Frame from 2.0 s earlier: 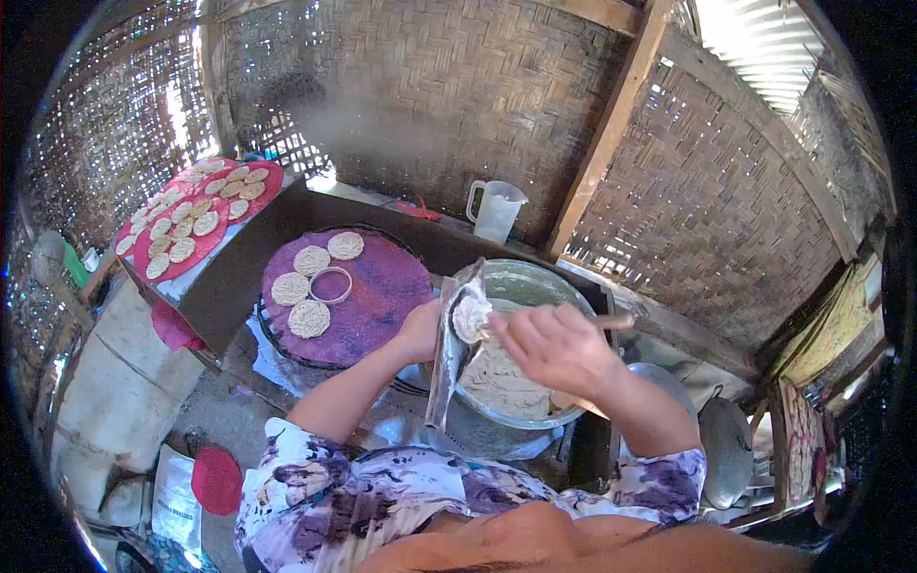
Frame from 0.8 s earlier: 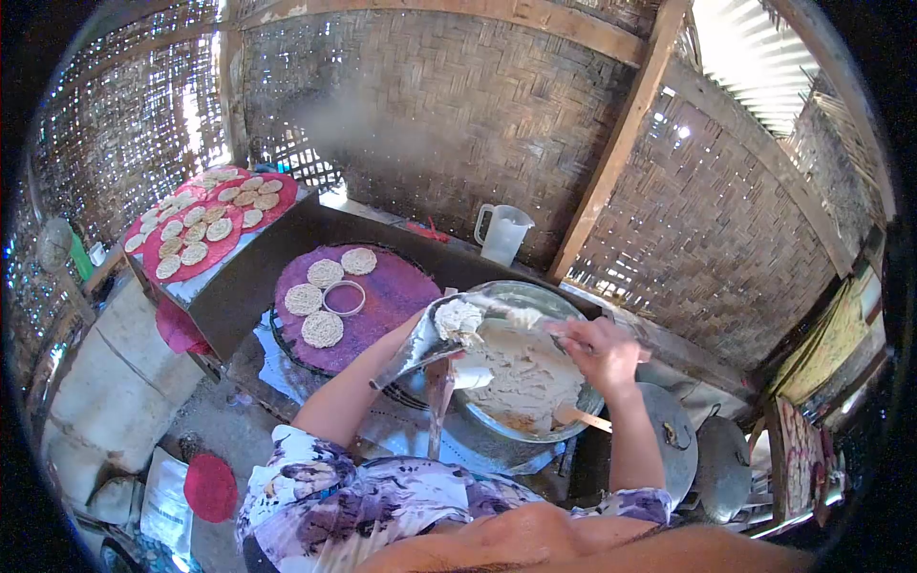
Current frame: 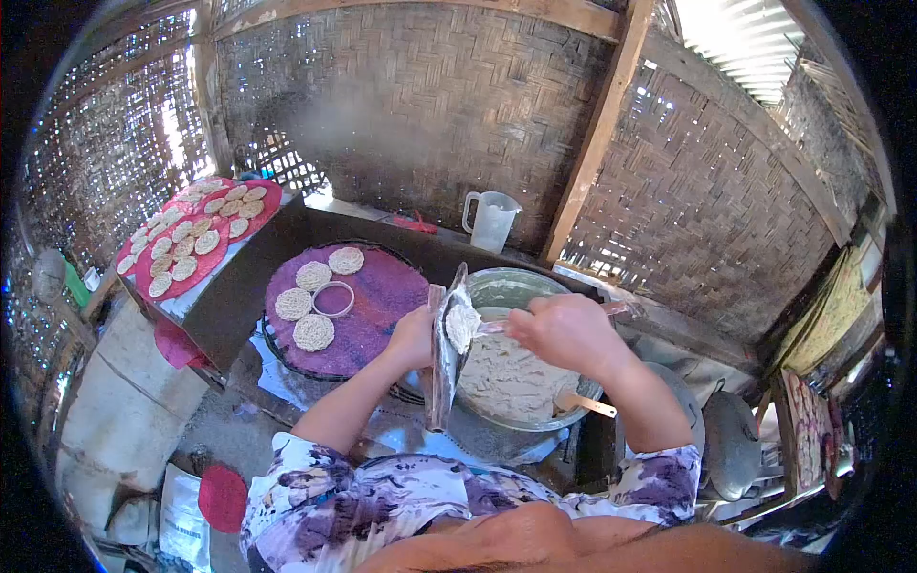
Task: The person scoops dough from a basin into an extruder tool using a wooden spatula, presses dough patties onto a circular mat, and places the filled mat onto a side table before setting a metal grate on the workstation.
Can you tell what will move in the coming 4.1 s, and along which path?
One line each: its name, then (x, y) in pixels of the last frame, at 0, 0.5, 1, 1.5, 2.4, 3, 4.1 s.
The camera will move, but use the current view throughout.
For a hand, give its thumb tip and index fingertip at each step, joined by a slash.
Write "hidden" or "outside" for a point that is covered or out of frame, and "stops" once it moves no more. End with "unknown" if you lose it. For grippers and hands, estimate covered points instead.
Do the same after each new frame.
dough extruder body with two handles: (456, 325) (424, 311) (454, 327) (482, 301) (486, 301) (478, 300) (382, 355)
wooden-handled extruder plunger: (436, 372) (429, 359) (431, 373) (465, 343) (483, 342) stops
long wooden dough spatula: (542, 318) (562, 301) (540, 326) (504, 289) (546, 307) (550, 316) hidden
left hand: (452, 337)/(444, 319) (430, 310)/(439, 303) (452, 339)/(445, 323) (467, 285)/(479, 281) (477, 276)/(494, 277) (483, 283)/(497, 290) (403, 377)/(411, 331)
right hand: (521, 338)/(526, 325) (573, 313)/(572, 299) (524, 342)/(511, 328) (527, 327)/(532, 313) (557, 329)/(567, 321) (566, 346)/(572, 337) (522, 333)/(489, 297)

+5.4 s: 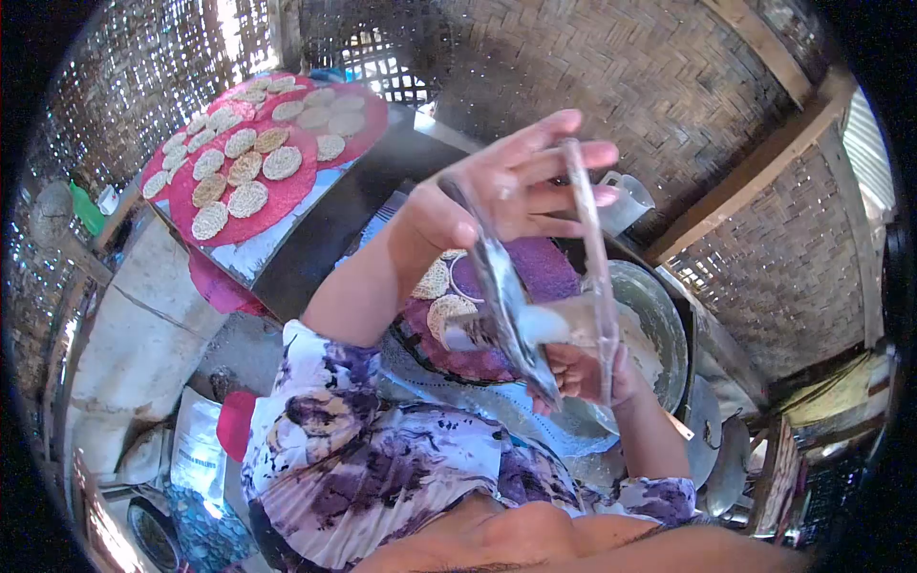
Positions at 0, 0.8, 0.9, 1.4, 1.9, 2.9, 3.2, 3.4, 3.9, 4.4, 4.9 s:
dough extruder body with two handles: (502, 307) (492, 259) (487, 256) (502, 244) (485, 259) (392, 250) (335, 262) (337, 258) (325, 266) (334, 264) (342, 262)
wooden-handled extruder plunger: (595, 301) (526, 242) (520, 237) (524, 226) (503, 240) (374, 231) (308, 248) (306, 243) (294, 251) (303, 243) (313, 241)
white ring mold: (470, 276) (470, 276) (470, 276) (470, 276) (470, 276) (470, 276) (476, 275) (476, 274) (518, 314) stops
left hand: (479, 239)/(576, 117) (428, 151)/(464, 162) (422, 145)/(457, 157) (443, 134)/(467, 152) (427, 143)/(450, 167) (381, 213)/(398, 212) (326, 225)/(342, 232) (325, 229)/(339, 234) (331, 238)/(340, 238) (341, 243)/(345, 240) (356, 245)/(356, 238)
right hand: (628, 345)/(535, 353) (561, 259)/(534, 298) (551, 256)/(526, 293) (551, 253)/(543, 275) (531, 271)/(527, 292) (507, 263)/(511, 265) (504, 273)/(511, 277) (500, 274)/(507, 275) (546, 322)/(550, 323) (554, 315)/(557, 315) (570, 317)/(567, 311)

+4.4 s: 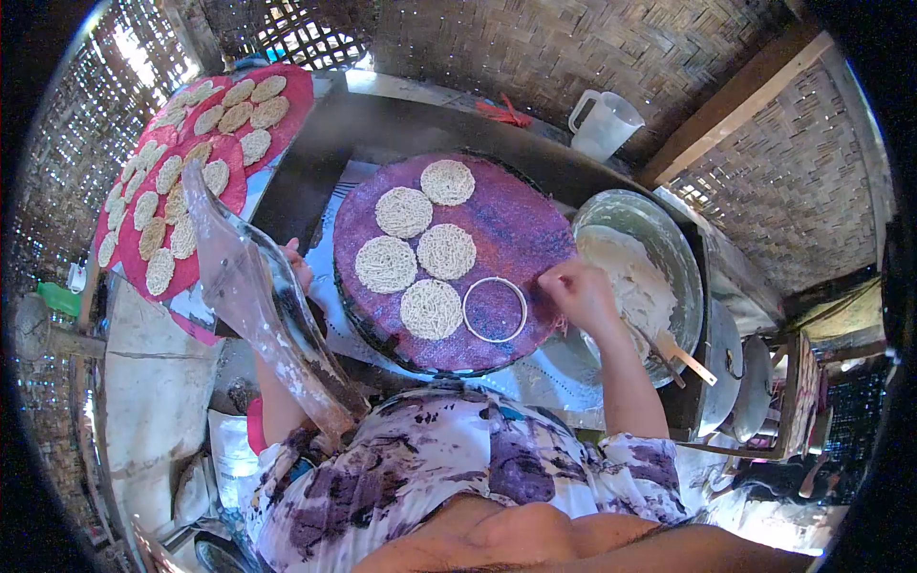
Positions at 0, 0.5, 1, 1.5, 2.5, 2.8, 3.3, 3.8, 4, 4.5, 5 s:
dough extruder body with two handles: (278, 289) (286, 285) (304, 280) (328, 290) (354, 292) (359, 289) (361, 284) (511, 288) (526, 282) (494, 272) (518, 286)
wooden-handled extruder plunger: (239, 279) (248, 274) (264, 272) (286, 277) (312, 277) (318, 273) (358, 261) (548, 264) (553, 259) (514, 249) (538, 268)
white ring mold: (494, 309) (494, 309) (494, 309) (494, 309) (491, 295) (495, 291) stops
round purple mesh mat: (453, 264) (454, 264) (480, 259) stops
left hand: (278, 265)/(284, 257) (294, 262)/(295, 250) (310, 260)/(306, 245) (337, 264)/(327, 241) (368, 287)/(347, 253) (372, 285)/(356, 257) (363, 269)/(365, 243) (410, 116)/(486, 113) (424, 135)/(488, 127) (383, 129)/(441, 125) (416, 157)/(458, 167)
right hand: (545, 282)/(550, 278) (566, 275)/(561, 266) (563, 321)/(561, 313) (534, 394)/(534, 389) (520, 279)/(528, 280) (523, 275)/(532, 277) (516, 281)/(527, 261) (591, 292)/(554, 310) (595, 287)/(574, 331) (553, 278)/(549, 315) (580, 297)/(584, 326)

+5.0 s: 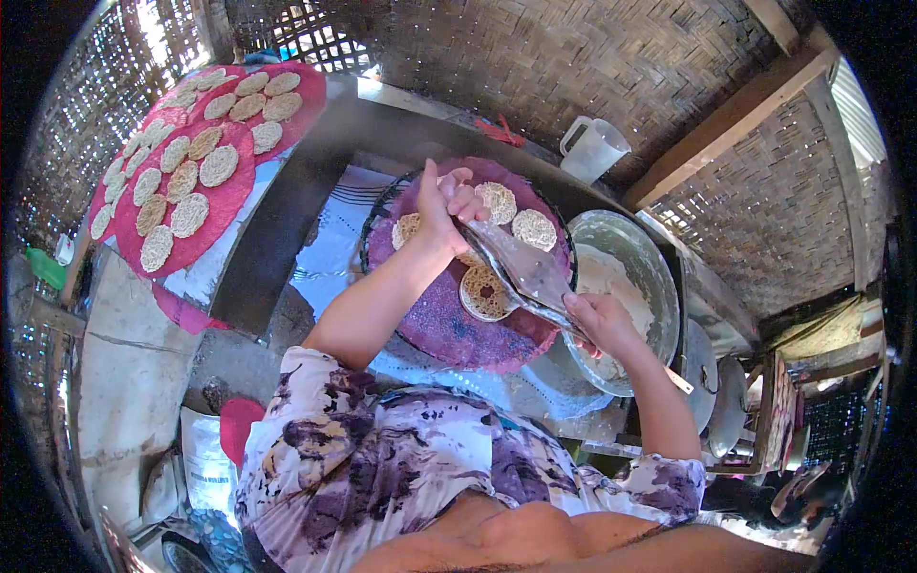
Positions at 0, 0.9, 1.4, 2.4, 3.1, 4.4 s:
dough extruder body with two handles: (513, 285) (617, 280) (636, 352) (521, 331) (467, 309) (598, 304)
wooden-handled extruder plunger: (532, 269) (682, 282) (719, 426) (595, 346) (543, 333) (580, 349)
long wooden dough spatula: hidden hidden hidden (645, 325) (612, 315) (718, 347)
left hand: (426, 161)/(465, 173) (609, 276)/(603, 263) (603, 362)/(613, 342) (562, 314)/(557, 295) (496, 283)/(497, 274) (611, 308)/(610, 287)
right hand: (569, 297)/(571, 326) (680, 249)/(722, 207) (743, 399)/(777, 367) (657, 336)/(655, 335) (617, 312)/(618, 316) (736, 381)/(744, 371)

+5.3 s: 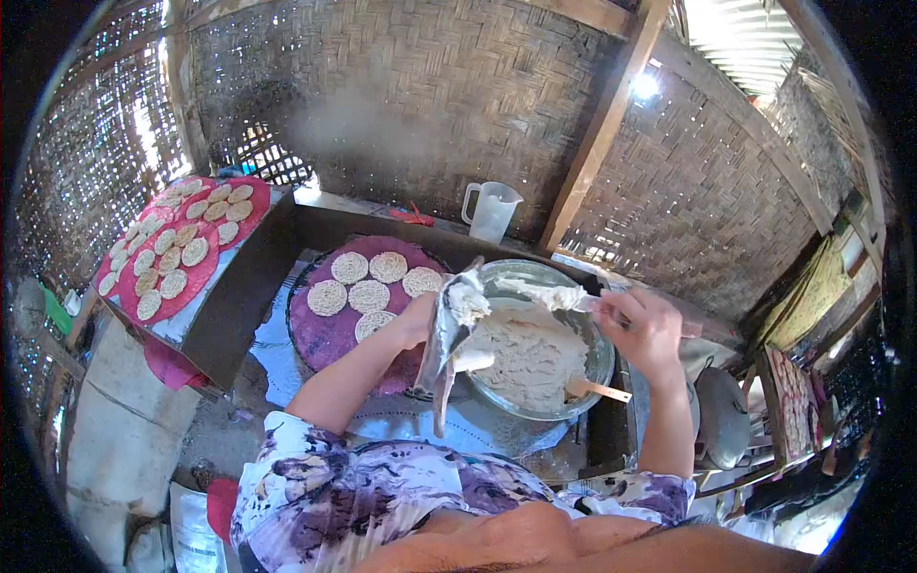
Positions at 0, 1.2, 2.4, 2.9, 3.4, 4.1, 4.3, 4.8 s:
dough extruder body with two handles: (451, 315) (460, 316) (499, 314) (488, 322) (401, 263) (378, 311) (383, 309) (371, 290)
wooden-handled extruder plunger: (449, 365) (450, 369) (490, 366) (486, 370) (464, 331) (454, 299) (416, 290) (383, 261)
long wooden dough spatula: (592, 304) (578, 323) (542, 319) (551, 322) hidden hidden hidden hidden
left hand: (464, 305)/(474, 302) (467, 310)/(475, 309) (493, 319)/(499, 309) (483, 308)/(494, 307) (439, 293)/(444, 261) (401, 342)/(399, 313) (399, 338)/(402, 311) (387, 319)/(389, 281)
right hand: (599, 316)/(606, 301) (576, 332)/(566, 315) (542, 325)/(552, 321) (555, 334)/(563, 326) (552, 356)/(546, 340) (440, 335)/(460, 253) (413, 347)/(406, 279) (391, 317)/(402, 257)

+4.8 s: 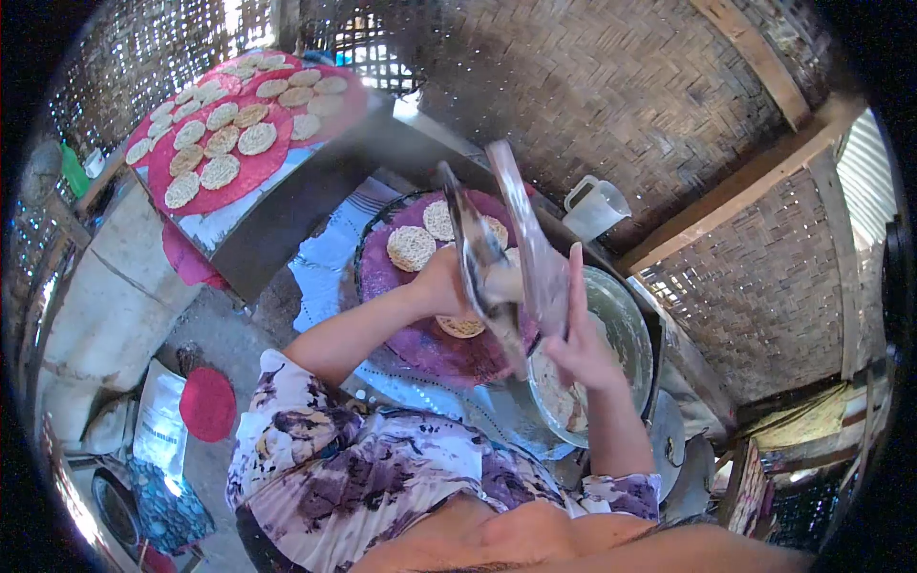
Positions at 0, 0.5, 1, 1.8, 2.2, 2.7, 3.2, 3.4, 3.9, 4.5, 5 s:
dough extruder body with two handles: (483, 272) (499, 300) (472, 279) (486, 294) (465, 253) (311, 291) (307, 293) (304, 293) (316, 292) (425, 249) (429, 279)
wooden-handled extruder plunger: (539, 269) (580, 278) (511, 264) (519, 285) (504, 234) (260, 288) (260, 304) (257, 305) (270, 298) (487, 238) (469, 251)
white ring mold: (461, 317) (461, 317) (461, 317) (461, 317) (461, 317) (462, 310) (423, 293) (404, 298) (409, 297) (399, 299) (399, 299)
left hand: (493, 316)/(505, 269) (479, 220)/(540, 120) (415, 154)/(454, 166) (436, 171)/(470, 189) (479, 268)/(478, 232) (329, 270)/(320, 246) (326, 269)/(317, 244) (322, 272)/(312, 249) (333, 275)/(325, 252) (408, 286)/(418, 246) (338, 152)/(394, 140)
right hand: (538, 351)/(552, 267) (610, 339)/(538, 333) (550, 322)/(521, 325) (554, 344)/(533, 349) (526, 314)/(511, 273) (489, 305)/(498, 307) (452, 280)/(461, 281) (432, 283)/(441, 286) (437, 282)/(446, 279) (521, 288)/(455, 302) (514, 269)/(480, 314)

